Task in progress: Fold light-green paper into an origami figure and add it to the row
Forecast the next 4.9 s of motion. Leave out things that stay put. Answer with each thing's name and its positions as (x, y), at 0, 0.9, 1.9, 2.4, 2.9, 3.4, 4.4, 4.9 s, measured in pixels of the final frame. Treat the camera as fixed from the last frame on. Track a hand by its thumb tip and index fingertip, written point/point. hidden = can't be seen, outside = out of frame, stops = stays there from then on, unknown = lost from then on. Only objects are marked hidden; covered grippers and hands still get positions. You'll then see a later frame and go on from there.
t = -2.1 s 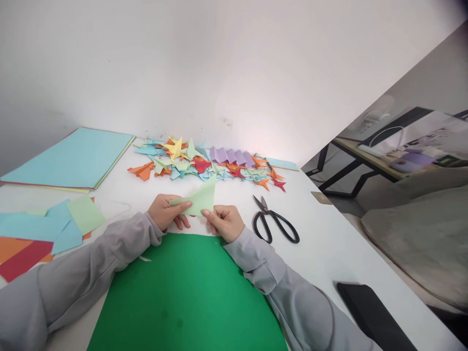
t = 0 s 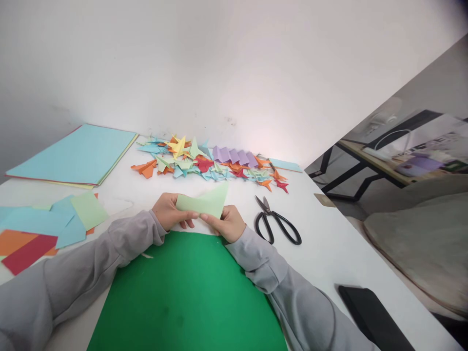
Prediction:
light-green folded paper: (205, 203) (206, 216) (203, 205) (203, 206) (204, 205) (206, 206) (208, 201) (208, 196)
left hand: (203, 216)/(197, 210) (199, 221)/(195, 218) (195, 200)/(193, 201) (196, 203)/(192, 202) (199, 215)/(195, 207) (201, 220)/(197, 203) (195, 208)/(189, 189) (192, 199)/(185, 188)
right hand: (201, 215)/(214, 232) (217, 199)/(211, 213) (207, 212)/(206, 214) (207, 211)/(209, 219) (200, 222)/(200, 224) (201, 221)/(202, 230) (203, 216)/(208, 225) (212, 205)/(222, 220)

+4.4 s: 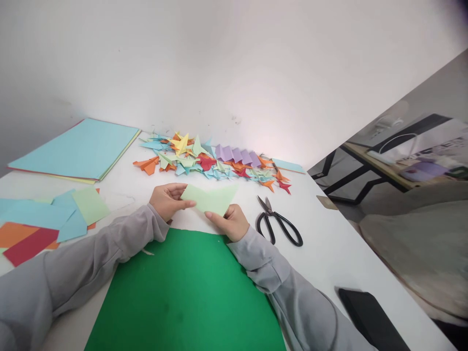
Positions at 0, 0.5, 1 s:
left hand: (197, 206)/(191, 187) (194, 197)/(188, 185) (202, 214)/(198, 192)
right hand: (205, 214)/(209, 224) (214, 204)/(224, 219) (213, 200)/(216, 214)

